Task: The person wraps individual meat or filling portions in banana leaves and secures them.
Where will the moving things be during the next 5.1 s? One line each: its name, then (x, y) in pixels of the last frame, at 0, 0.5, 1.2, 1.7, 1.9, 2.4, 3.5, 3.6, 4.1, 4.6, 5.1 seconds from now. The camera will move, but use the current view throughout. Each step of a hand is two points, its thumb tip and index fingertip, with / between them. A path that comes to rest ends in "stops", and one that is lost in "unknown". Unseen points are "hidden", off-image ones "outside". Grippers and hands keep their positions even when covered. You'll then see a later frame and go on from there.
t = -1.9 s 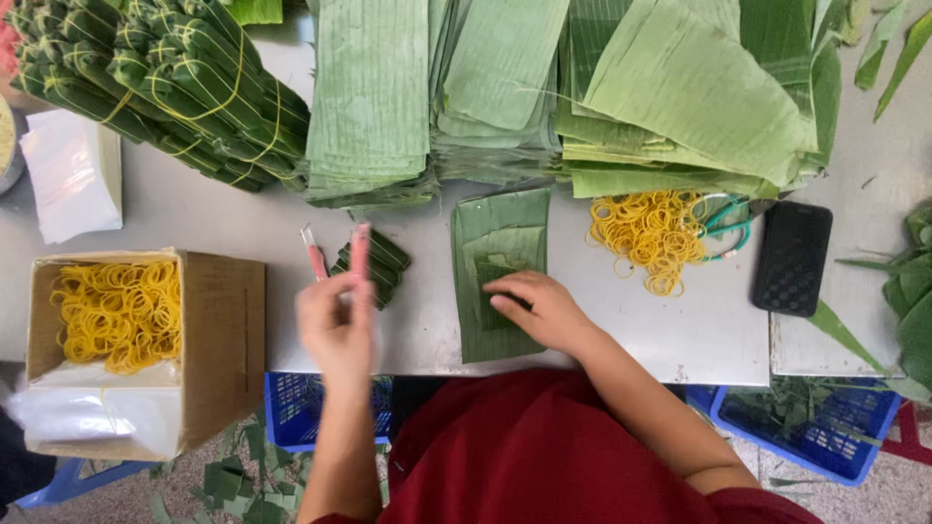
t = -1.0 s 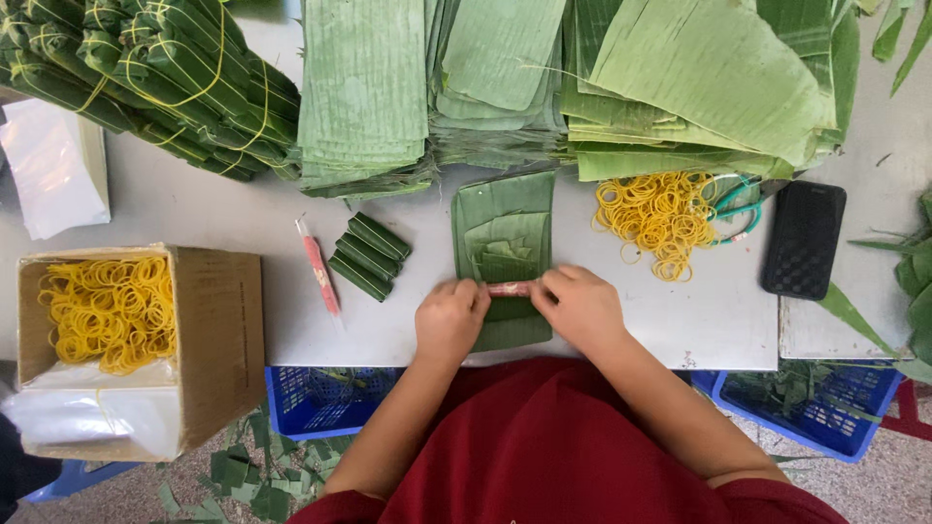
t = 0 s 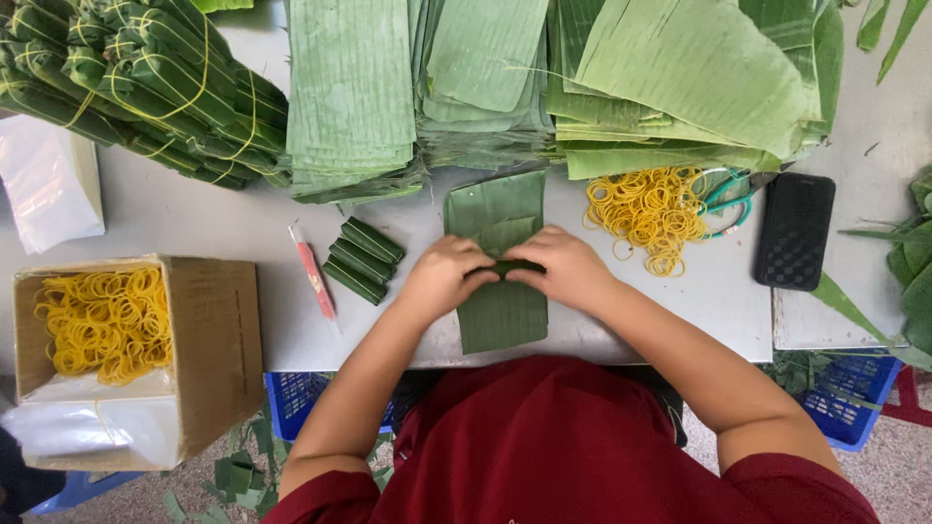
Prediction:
dark green banana leaf wrapper: (497, 262) (498, 261) (495, 262) (497, 257) (498, 251) (495, 229) (516, 278) (519, 277) (551, 330) (527, 335) (547, 330)
small banana leaf lining pieces: (504, 245) (498, 285) hidden hidden hidden hidden hidden hidden hidden hidden hidden
left hand: (494, 282)/(490, 265) (498, 353)/(495, 341) (500, 275)/(493, 270) (500, 294)/(498, 276) (495, 282)/(495, 266) (489, 261)/(486, 248) (517, 289)/(520, 258) (521, 292)/(526, 262) (537, 368)/(533, 272) (541, 341)/(537, 283) (520, 338)/(564, 329)
right hand: (513, 279)/(509, 257) (515, 314)/(506, 290) (509, 311)/(505, 281) (513, 295)/(509, 273) (512, 286)/(511, 267) (506, 265)/(506, 242) (533, 276)/(527, 238) (534, 287)/(532, 252) (561, 370)/(555, 289) (541, 374)/(534, 317) (527, 359)/(530, 340)

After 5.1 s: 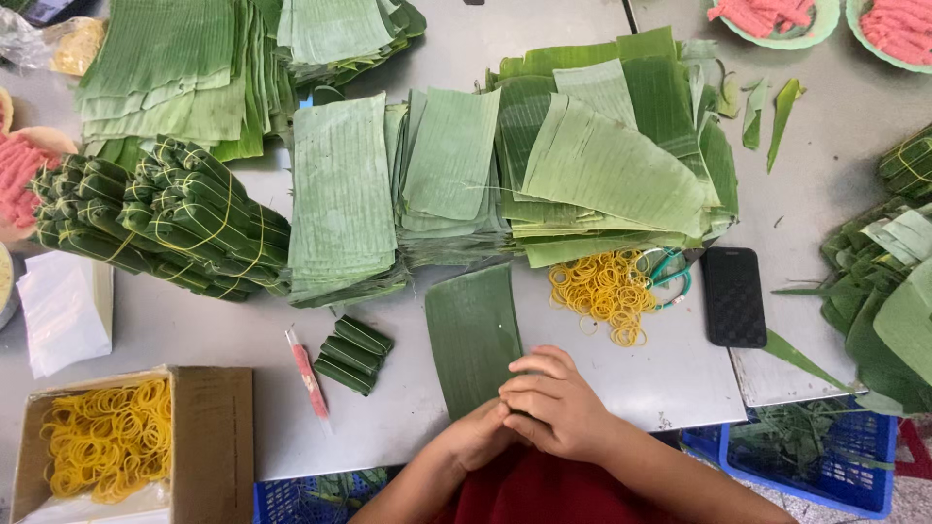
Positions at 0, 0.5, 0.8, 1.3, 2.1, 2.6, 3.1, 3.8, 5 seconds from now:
dark green banana leaf wrapper: (522, 392) (538, 387) (549, 394) (527, 373) (480, 344) (443, 341) (499, 358) (373, 367) (349, 361)
large pale banana leaf piece: (615, 170) (615, 170) (615, 170) (615, 170) (615, 170) (615, 170) (615, 170) (615, 170) (498, 322)
glossy green banana leaf piece: (594, 87) (594, 87) (594, 87) (594, 87) (594, 87) (594, 87) (594, 87) (594, 87) (596, 120)
yellow rubber band: hidden hidden hidden hidden (498, 383) (489, 368) (495, 359) hidden hidden
left hand: (501, 404)/(543, 395) (529, 421)/(537, 350) (539, 431)/(536, 345) (538, 413)/(512, 331) (495, 386)/(471, 303) (470, 363)/(411, 311) (517, 401)/(477, 318) (410, 400)/(355, 340) (474, 351)/(480, 337)
right hand: (505, 419)/(506, 401) (544, 364)/(536, 367) (544, 356)/(544, 354) (588, 333)/(590, 328) (512, 398)/(514, 401) (594, 383)/(555, 408) (509, 398)/(494, 360) (553, 274)/(552, 262) (614, 173)/(624, 155)

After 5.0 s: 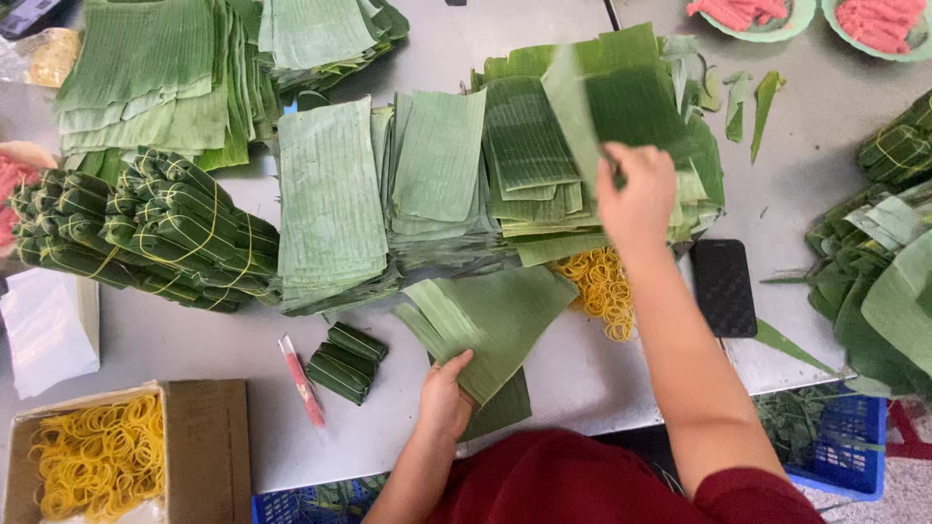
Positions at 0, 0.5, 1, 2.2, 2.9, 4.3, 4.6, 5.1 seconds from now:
pink meat stick in plastic: (303, 386) (303, 386) (303, 386) (303, 386) (303, 386) (303, 386) (303, 386) (297, 366)
large pale banana leaf piece: (488, 320) (473, 297) (409, 322) (316, 333) (436, 295) (464, 342) (496, 411) (474, 320)
glossy green banana leaf piece: (577, 116) (501, 275) (642, 257) (603, 131) stops
left hand: (465, 351)/(470, 337) (479, 331)/(484, 315) (398, 331)/(412, 324) (362, 369)/(363, 361) (457, 303)/(475, 296) (476, 347)/(488, 345) (498, 404)/(501, 398) (300, 352)/(286, 360)
right hand: (596, 168)/(605, 151) (531, 360)/(527, 342) (634, 275)/(651, 261) (589, 212)/(554, 218) (625, 389)/(606, 383) (495, 389)/(489, 380) (479, 376)/(500, 367) (478, 368)/(461, 356)

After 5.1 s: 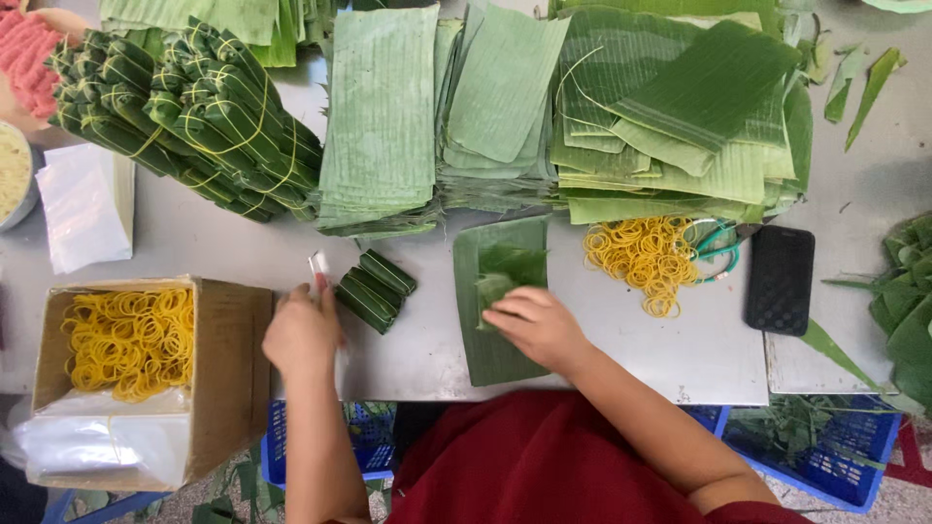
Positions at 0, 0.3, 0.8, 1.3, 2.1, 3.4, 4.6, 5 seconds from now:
pink meat stick in plastic: (325, 298) (316, 288) (501, 318) (499, 320) (503, 319) hidden hidden hidden
dark green banana leaf wrapper: (502, 301) (502, 301) (502, 301) (502, 301) (502, 301) (502, 301) (516, 280) (521, 268)
large pale banana leaf piece: (510, 279) (510, 283) (510, 281) (510, 281) (509, 283) (521, 311) hidden hidden
left hand: (326, 284)/(311, 290) (326, 286)/(311, 292) (478, 317)/(484, 301) (467, 316)/(471, 314) (498, 345)/(498, 323) (496, 365)/(505, 352) (506, 323)/(504, 306) (503, 313)/(505, 292)
right hand: (505, 330)/(491, 315) (495, 358)/(488, 325) (521, 339)/(513, 315) (530, 330)/(530, 336) (521, 341)/(514, 319) (525, 373)/(519, 330) (520, 327)/(516, 301) (523, 318)/(517, 292)

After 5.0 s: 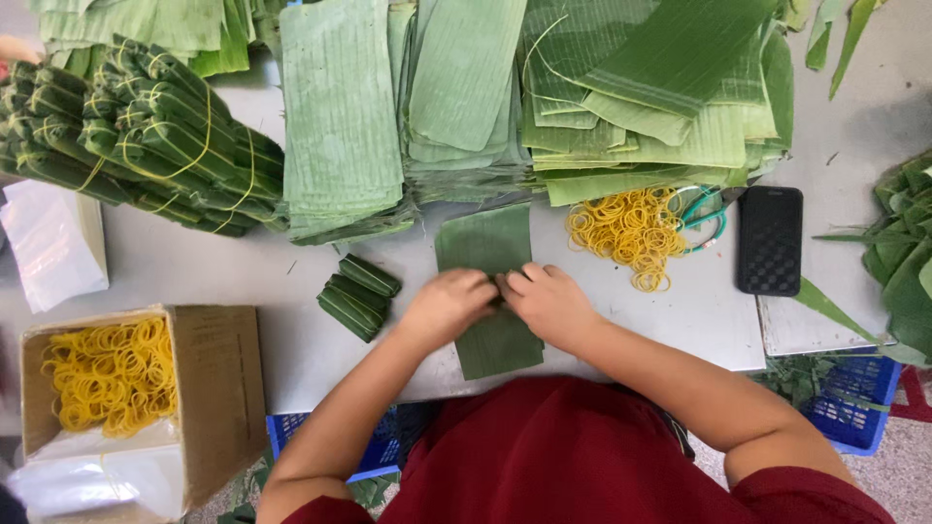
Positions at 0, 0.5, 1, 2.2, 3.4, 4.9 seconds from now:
dark green banana leaf wrapper: (488, 269) (491, 250) (484, 224) (530, 310) (566, 346) (540, 327)
left hand: (489, 303)/(489, 281) (490, 282)/(487, 261) (481, 243)/(474, 210) (526, 354)/(514, 270) (542, 375)/(566, 313) (530, 365)/(518, 284)
right hand: (510, 305)/(501, 280) (508, 279)/(502, 256) (492, 244)/(490, 213) (532, 356)/(521, 284) (568, 310)/(554, 305) (543, 311)/(540, 314)

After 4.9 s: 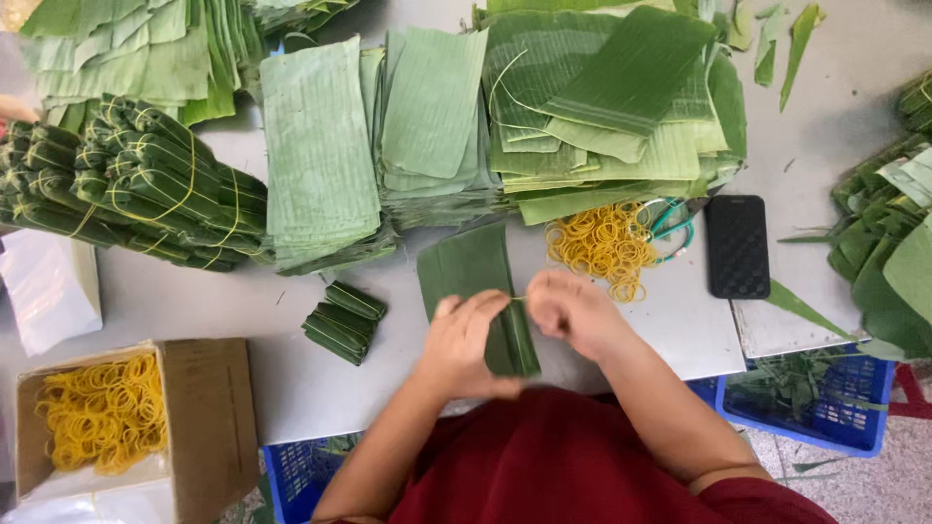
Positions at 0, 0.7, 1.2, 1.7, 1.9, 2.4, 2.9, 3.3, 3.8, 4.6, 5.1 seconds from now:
dark green banana leaf wrapper: (517, 339) (437, 317) (475, 333) (499, 358) (495, 395) (337, 325) (328, 317) (317, 340) stops
glossy green banana leaf piece: (631, 71) (631, 71) (631, 71) (631, 71) (631, 71) (631, 71) (631, 71) (631, 71) (631, 71) (649, 69) (411, 244)
stack of cut banana leaf sheets: (430, 106) (430, 106) (430, 106) (430, 106) (430, 106) (430, 106) (437, 115) (469, 219) (475, 346) (473, 317) (473, 317)
yellow rubber band: (520, 300) (454, 326) (475, 333) (491, 357) (502, 394) hidden hidden hidden hidden hidden hidden
left hand: (514, 379)/(496, 301) (480, 326)/(402, 287) (522, 356)/(453, 297) (514, 414)/(509, 314) (497, 447)/(508, 342) (395, 334)/(333, 303) (388, 313)/(332, 290) (471, 292)/(431, 254) (466, 341)/(449, 322) (444, 354)/(420, 326) (441, 286)/(450, 261)
right hand: (521, 324)/(518, 328) (547, 334)/(525, 339) (506, 334)/(478, 314) (524, 326)/(505, 327) (532, 339)/(532, 360) (509, 241)/(512, 225) (439, 195)/(437, 157) (528, 235)/(525, 207) (498, 328)/(473, 297) (594, 137)/(585, 101) (496, 353)/(491, 298)

